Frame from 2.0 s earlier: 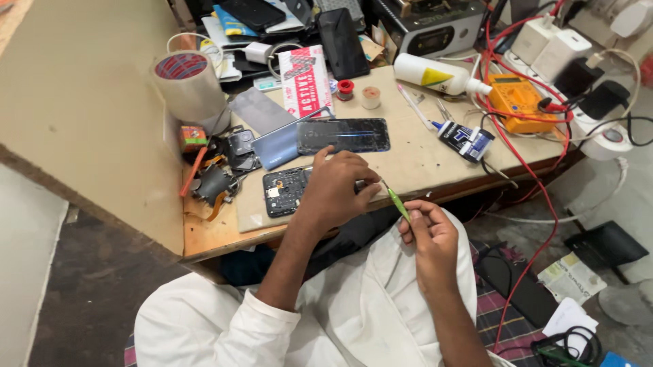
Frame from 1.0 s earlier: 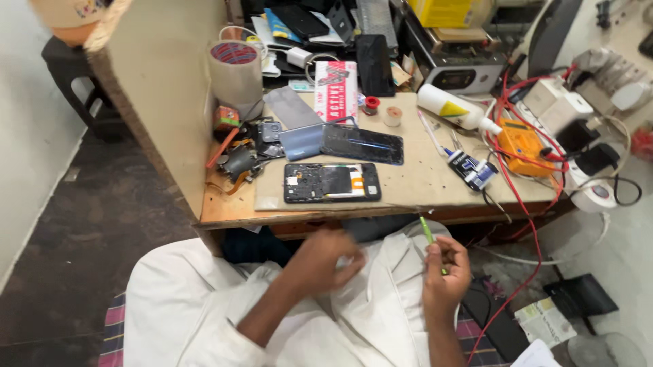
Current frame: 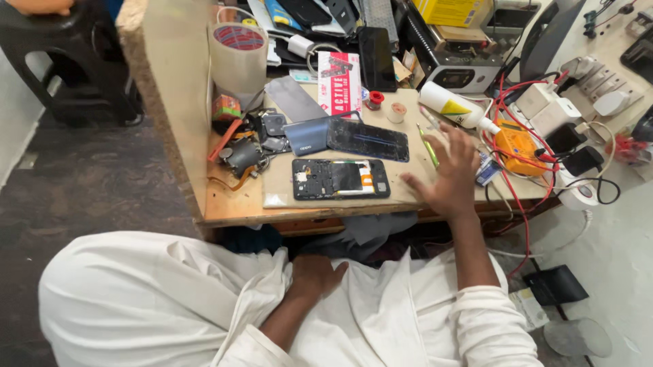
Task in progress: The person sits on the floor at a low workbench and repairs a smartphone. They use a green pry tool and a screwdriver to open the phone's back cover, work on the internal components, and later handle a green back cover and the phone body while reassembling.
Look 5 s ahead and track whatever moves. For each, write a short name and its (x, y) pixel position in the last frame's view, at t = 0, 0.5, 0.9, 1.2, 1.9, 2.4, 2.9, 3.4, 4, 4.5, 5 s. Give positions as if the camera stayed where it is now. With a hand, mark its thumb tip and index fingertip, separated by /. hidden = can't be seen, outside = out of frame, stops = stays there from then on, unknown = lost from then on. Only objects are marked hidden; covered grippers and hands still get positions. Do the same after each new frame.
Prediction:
metal tweezers: (460, 135) (460, 135) (460, 135) (460, 135) (460, 135) (460, 135) (460, 135) (460, 135) (463, 121) (488, 94) (452, 146)
left hand: (350, 263)/(325, 270) (339, 304)/(316, 313) (336, 306)/(315, 327) (341, 311)/(316, 331) (337, 285)/(330, 295) (402, 239)/(400, 239) (405, 265)/(408, 257) (397, 254)/(394, 258) (389, 252)/(389, 255) (398, 258)/(395, 263) (406, 241)/(394, 234)
right hand: (399, 173)/(425, 135) (405, 175)/(436, 134) (397, 176)/(432, 128) (434, 158)/(454, 124) (443, 178)/(443, 170) (448, 151)/(449, 139) (442, 175)/(446, 170) (439, 140)/(432, 134) (462, 123)/(464, 118) (494, 74)/(494, 72) (443, 153)/(441, 148)

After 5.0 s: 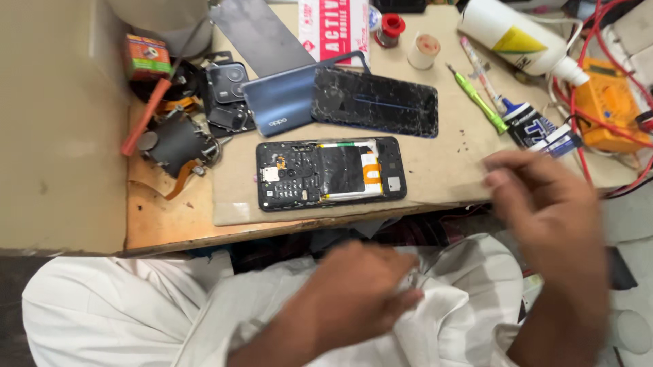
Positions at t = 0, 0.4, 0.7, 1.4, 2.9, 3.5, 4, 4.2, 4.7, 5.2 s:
metal tweezers: (500, 127) (444, 193) (438, 196) (436, 192) (433, 161) (417, 183) (415, 183) (409, 184) (419, 188) (489, 78)
opened black smartphone body: (331, 173) (329, 172) (332, 172) (330, 190) (326, 192) stops
left hand: (415, 305)/(399, 285) (382, 199)/(375, 115) (378, 203)/(370, 118) (363, 234)/(374, 155) (369, 219)/(371, 162) (365, 224)/(367, 164) (364, 231)/(370, 149) (366, 230)/(370, 141) (364, 231)/(369, 137) (366, 223)/(368, 161)
right hand: (489, 174)/(485, 161) (435, 201)/(436, 187) (433, 205)/(434, 189) (437, 205)/(436, 188) (429, 174)/(425, 164) (433, 199)/(430, 186) (428, 200)/(431, 189) (429, 197)/(434, 199) (436, 199)/(432, 189) (492, 100)/(500, 80)

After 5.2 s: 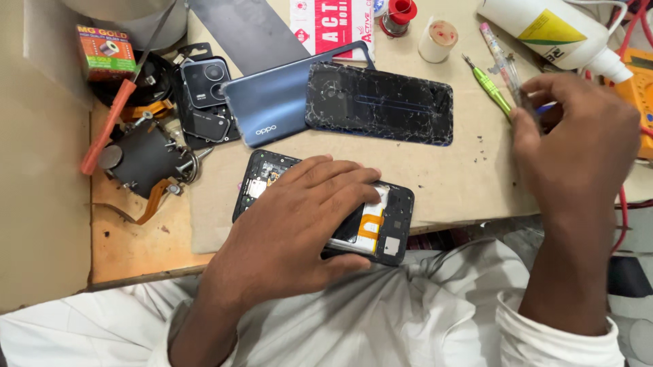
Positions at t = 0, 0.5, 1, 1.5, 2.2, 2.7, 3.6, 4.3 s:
green screwdriver: (492, 92) (492, 92) (500, 97) (565, 95) (497, 215) (477, 218) (513, 287) (448, 169)
metal tweezers: (520, 94) (510, 69) (532, 119) (532, 119) (532, 119) (532, 119) (532, 119) (525, 120)
opened black smartphone body: (323, 207) (340, 179) (334, 196) (326, 210) (317, 220) (317, 223) (305, 234) (293, 241)
left hand: (368, 269)/(371, 198) (381, 234)/(378, 176) (377, 256)/(376, 192) (372, 275)/(372, 208) (363, 288)/(365, 217) (363, 292)/(365, 220) (356, 299)/(354, 229) (356, 293)/(341, 224)
right hand: (519, 115)/(531, 93) (518, 94)/(523, 89) (524, 125)/(540, 120) (627, 139)/(602, 152) (515, 209)/(526, 197) (471, 213)/(485, 207) (535, 321)/(538, 303) (506, 156)/(532, 148)

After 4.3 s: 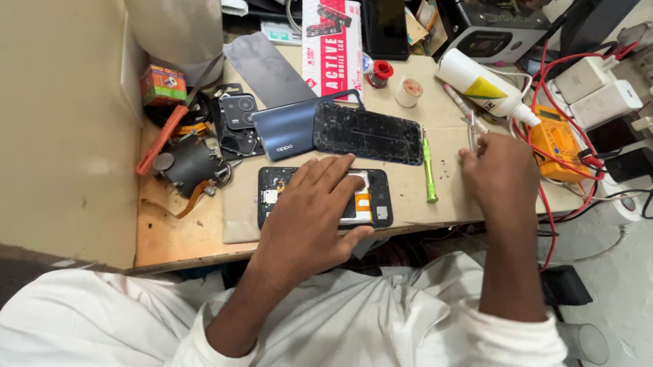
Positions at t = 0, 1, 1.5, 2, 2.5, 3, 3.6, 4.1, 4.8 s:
green screwdriver: (428, 168) (428, 168) (428, 168) (428, 168) (428, 168) (428, 168) (428, 168) (428, 168) (430, 149)
metal tweezers: (472, 135) (385, 240) (369, 245) (361, 243) (365, 235) (378, 226) (442, 214) (440, 104) (440, 104)
opened black smartphone body: (325, 198) (313, 199) (310, 199) (312, 198) (315, 197) (322, 195) (321, 196) (323, 195) (325, 201)
left hand: (369, 234)/(359, 184) (351, 230)/(344, 182) (349, 231)/(340, 180) (352, 229)/(343, 181) (356, 226)/(358, 186) (361, 225)/(360, 180) (375, 219)/(351, 166) (377, 218)/(346, 158) (379, 226)/(349, 164)
right hand: (462, 156)/(478, 151) (392, 254)/(393, 244) (376, 258)/(382, 250) (361, 260)/(371, 238) (362, 254)/(373, 231) (373, 248)/(383, 226) (436, 230)/(444, 215) (430, 177)/(450, 156) (452, 138)/(464, 118)

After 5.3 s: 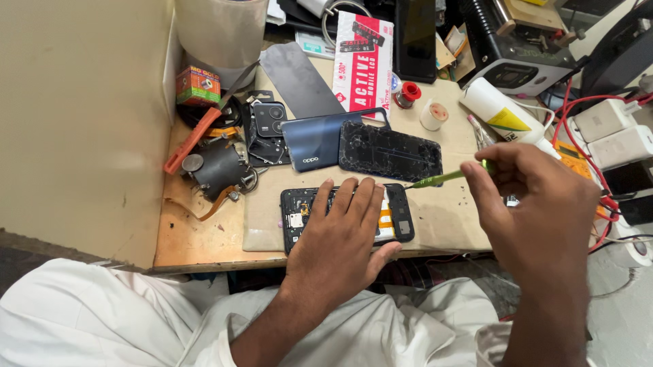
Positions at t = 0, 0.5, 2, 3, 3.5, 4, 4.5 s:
green screwdriver: (449, 176) (424, 177) (431, 169) (440, 184) (460, 185) (431, 224) (432, 222)
opened black smartphone body: (347, 217) (346, 217) (349, 224) (350, 229) stops
left hand: (398, 249)/(374, 186) (396, 248)/(372, 185) (397, 251)/(368, 197) (408, 255)/(376, 198) stops
right hand: (467, 165)/(482, 154) (427, 147)/(468, 180) (434, 169)/(439, 161) (448, 189)/(441, 174) (467, 190)/(467, 177) (444, 238)/(444, 219) (448, 235)/(445, 221)

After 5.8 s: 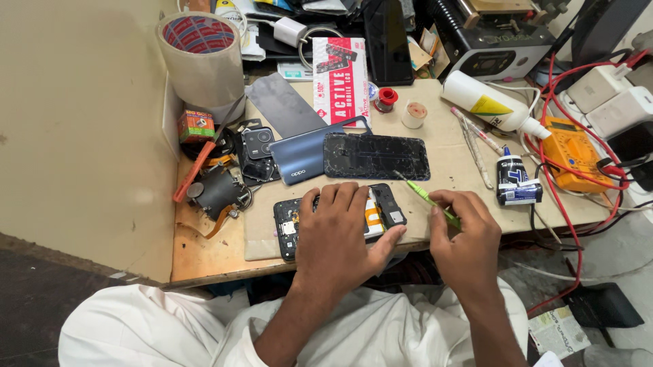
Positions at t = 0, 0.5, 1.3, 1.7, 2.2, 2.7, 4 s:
opened black smartphone body: (339, 221) (340, 222) (336, 221) (339, 224) (344, 216) (352, 208) (353, 213)
small black speaker cover piece: (390, 206) (390, 206) (422, 191) (456, 175) (459, 169) stops
left hand: (402, 230)/(363, 189) (406, 224)/(362, 190) (399, 235)/(359, 192) (394, 248)/(363, 195) (398, 241)/(370, 190) (407, 232)/(386, 190) (409, 228)/(394, 195)
right hand: (436, 210)/(435, 196) (423, 211)/(426, 189) (428, 199)/(439, 191) (463, 183)/(476, 177) (469, 179)/(470, 176) (468, 179)/(470, 172) (470, 184)/(471, 178)

